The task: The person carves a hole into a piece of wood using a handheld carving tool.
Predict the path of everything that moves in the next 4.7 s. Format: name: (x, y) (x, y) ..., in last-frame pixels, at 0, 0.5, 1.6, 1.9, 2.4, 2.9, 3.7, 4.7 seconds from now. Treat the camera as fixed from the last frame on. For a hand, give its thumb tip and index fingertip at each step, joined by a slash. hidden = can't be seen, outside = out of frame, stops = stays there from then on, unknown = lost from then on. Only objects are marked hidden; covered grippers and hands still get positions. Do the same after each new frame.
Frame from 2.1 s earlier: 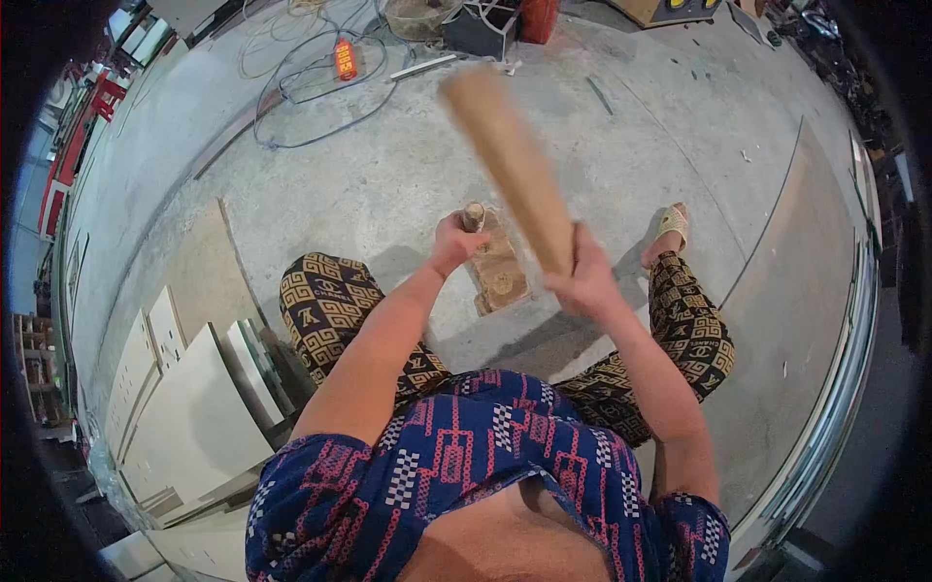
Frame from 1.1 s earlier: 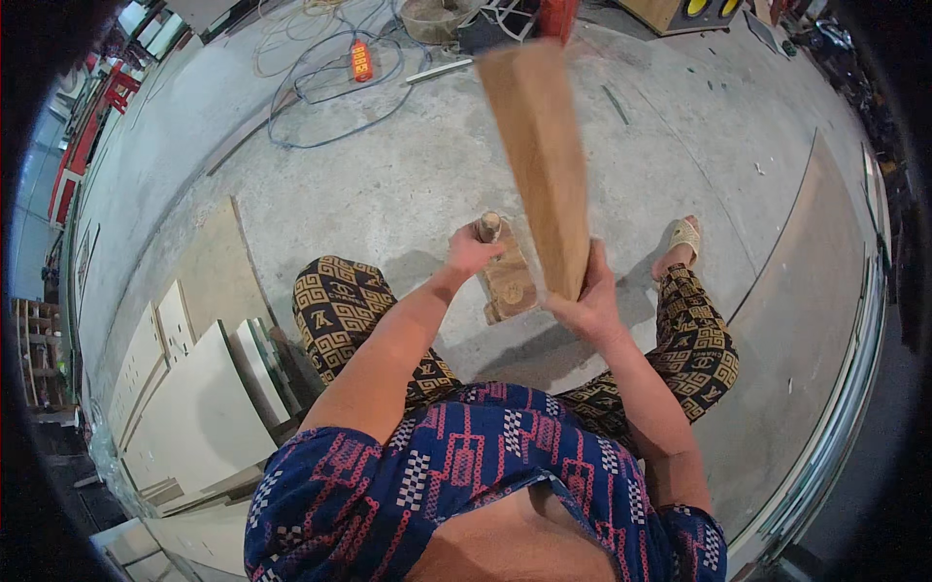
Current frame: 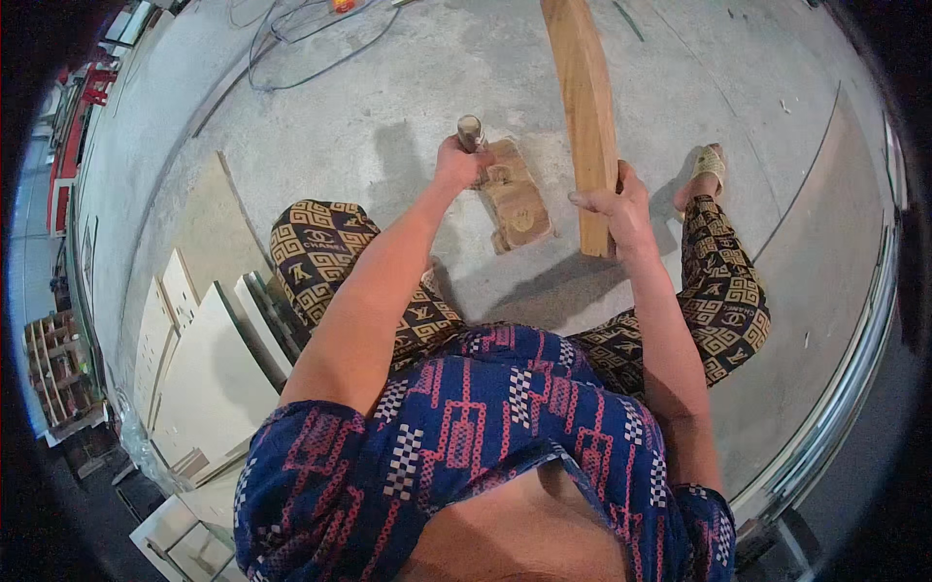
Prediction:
long wooden beam (mallet): (587, 116) (495, 135) (562, 111) (493, 155) (508, 154) (537, 98) (488, 163) (506, 118)
wood-handled chisel: (472, 140) hidden (489, 147) (485, 148) (479, 149) (473, 150) hidden (478, 152)
left hand: (489, 157)/(480, 150) (505, 161)/(498, 144) (511, 166)/(501, 156) (503, 161)/(499, 146) (502, 166)/(497, 154) (494, 166)/(488, 158) (485, 150)/(486, 142) (505, 167)/(495, 153)
right hand: (578, 193)/(593, 170) (525, 234)/(555, 181) (555, 217)/(585, 168) (533, 249)/(560, 205) (535, 245)/(558, 203) (549, 227)/(576, 177) (532, 251)/(556, 205) (534, 246)/(565, 196)

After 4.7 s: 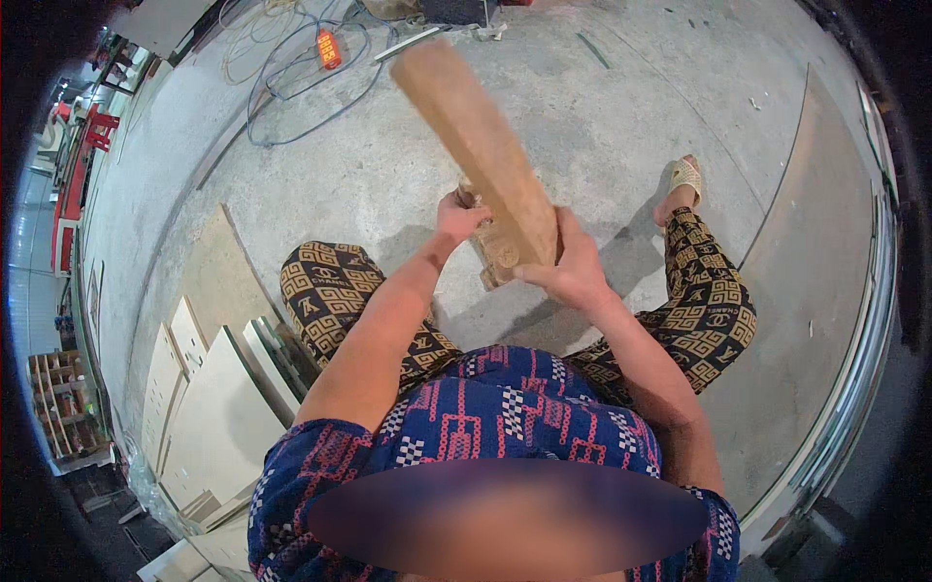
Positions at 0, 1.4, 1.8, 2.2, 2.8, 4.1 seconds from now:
long wooden beam (mallet): (485, 160) (593, 211) (593, 211) (593, 211) (593, 211) (566, 208)
wood-handled chisel: (467, 196) (331, 171) (328, 171) (327, 165) (326, 157) (430, 188)
carved wooden block: (498, 247) (499, 233) (500, 234) (491, 230) (469, 208) (482, 218)
left hand: (493, 208)/(484, 196) (355, 165)/(347, 163) (355, 162)/(343, 162) (353, 156)/(342, 156) (351, 150)/(339, 153) (456, 183)/(445, 184)
right hand: (521, 273)/(546, 226) (508, 278)/(540, 233) (509, 278)/(542, 235) (514, 262)/(542, 231) (516, 239)/(499, 213) (555, 263)/(584, 242)

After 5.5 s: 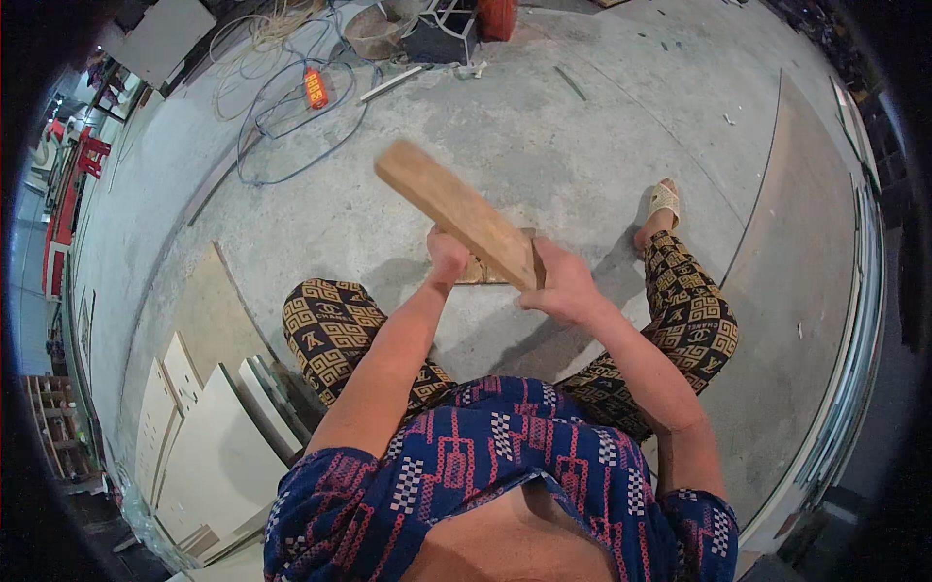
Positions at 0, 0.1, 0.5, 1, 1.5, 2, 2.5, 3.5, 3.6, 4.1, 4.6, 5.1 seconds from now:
long wooden beam (mallet): (466, 217) (449, 177) (470, 220) (468, 220) (476, 155) (478, 160) (522, 191) (474, 225) (462, 221) (492, 198) (574, 235) (579, 248)
wood-handled chisel: hidden hidden hidden hidden (446, 218) (453, 221) (483, 241) hidden hidden (444, 218) (351, 205) (365, 230)
left hand: (462, 216)/(465, 214) (467, 219)/(463, 219) (468, 224)/(463, 219) (455, 216)/(456, 215) (470, 217)/(460, 221) (472, 219)/(468, 217) (491, 239)/(492, 226) (472, 213)/(467, 212) (460, 212)/(460, 210) (468, 213)/(462, 212) (361, 219)/(358, 198) (357, 240)/(360, 234)
right hand: (526, 297)/(537, 248) (516, 294)/(532, 232) (525, 301)/(538, 249) (519, 307)/(530, 253) (523, 288)/(547, 218) (514, 290)/(535, 225) (529, 277)/(544, 237) (517, 295)/(532, 240) (515, 299)/(529, 246) (518, 269)/(537, 238) (540, 267)/(555, 250) (348, 437)/(311, 381)

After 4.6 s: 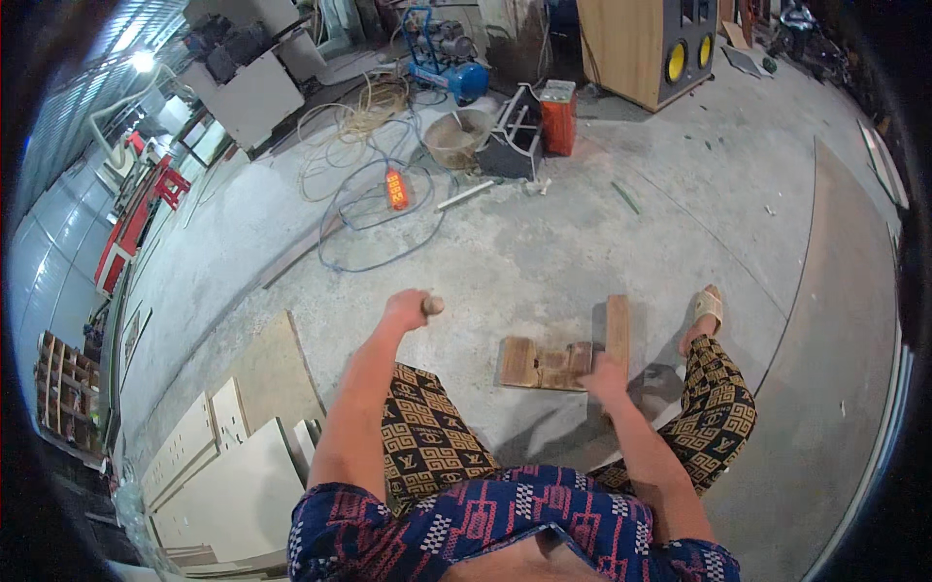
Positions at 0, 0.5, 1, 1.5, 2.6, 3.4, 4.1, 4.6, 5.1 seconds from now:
wood-handled chisel: (425, 306) (434, 329) (438, 328) (452, 327) (452, 329) (456, 329) stops
left hand: (432, 319)/(432, 301) (426, 337)/(429, 332) (436, 336)/(437, 330) (447, 336)/(447, 327) (450, 332)/(447, 327) (448, 337)/(448, 329) (451, 339)/(450, 330) (450, 340)/(449, 331) (456, 336)/(454, 328)
right hand: (584, 378)/(600, 363) (405, 474)/(383, 431) (399, 480)/(370, 433) (406, 490)/(379, 439) (414, 540)/(343, 462) (433, 561)/(346, 480) (437, 560)/(344, 478) (434, 554)/(343, 473) (427, 539)/(344, 462)

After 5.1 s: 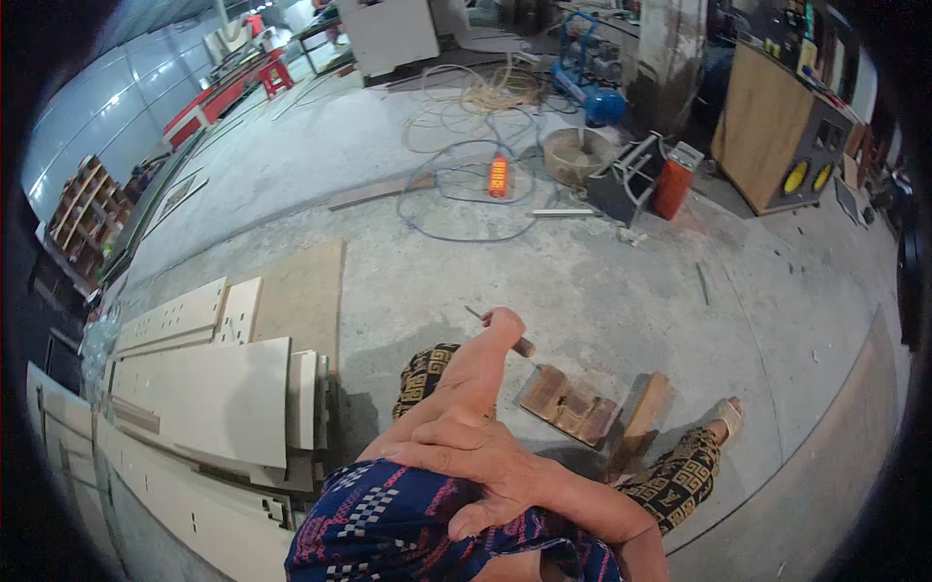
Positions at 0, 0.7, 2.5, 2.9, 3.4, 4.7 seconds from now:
wood-handled chisel: (507, 336) (507, 336) (515, 332) (531, 313) (527, 311) (568, 389)
carved wooden block: (566, 404) (566, 404) (566, 404) (566, 404) (566, 403) (553, 433)
left hand: (500, 339)/(501, 331) (499, 340)/(503, 335) (497, 339)/(506, 333) (526, 334)/(526, 317) (545, 323)/(532, 317) (576, 405)/(576, 391)
right hand: (454, 533)/(401, 438) (456, 527)/(411, 436) (653, 578)/(654, 551) (620, 341)/(625, 323) (592, 435)/(607, 397) (613, 456)/(635, 452)

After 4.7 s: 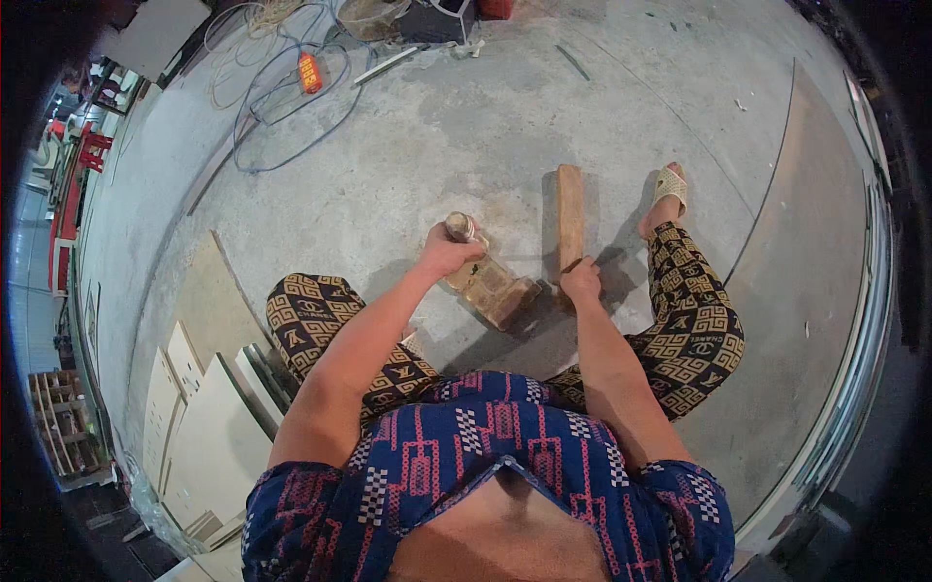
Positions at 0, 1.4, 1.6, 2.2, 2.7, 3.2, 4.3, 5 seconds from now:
long wooden beam (mallet): (569, 233) (515, 176) (474, 243) (579, 230) (567, 234) stops
wood-handled chisel: (465, 233) (478, 231) (474, 227) (461, 217) (376, 188) (386, 179) (374, 179) (417, 198)
carved wooden block: (488, 284) (488, 284) (488, 284) (488, 284) (488, 284) (488, 284) (488, 284) (472, 268)
left hand: (482, 244)/(475, 230) (492, 248)/(487, 238) (494, 244)/(484, 226) (482, 232)/(478, 207) (407, 200)/(392, 190) (412, 192)/(399, 182) (408, 191)/(393, 180) (449, 212)/(438, 199)
right hand: (564, 275)/(587, 261) (525, 306)/(556, 240) (517, 316)/(537, 270) (573, 269)/(594, 261) (542, 347)/(551, 349) (648, 167)/(652, 168) (496, 354)/(500, 363) (513, 316)/(506, 273)

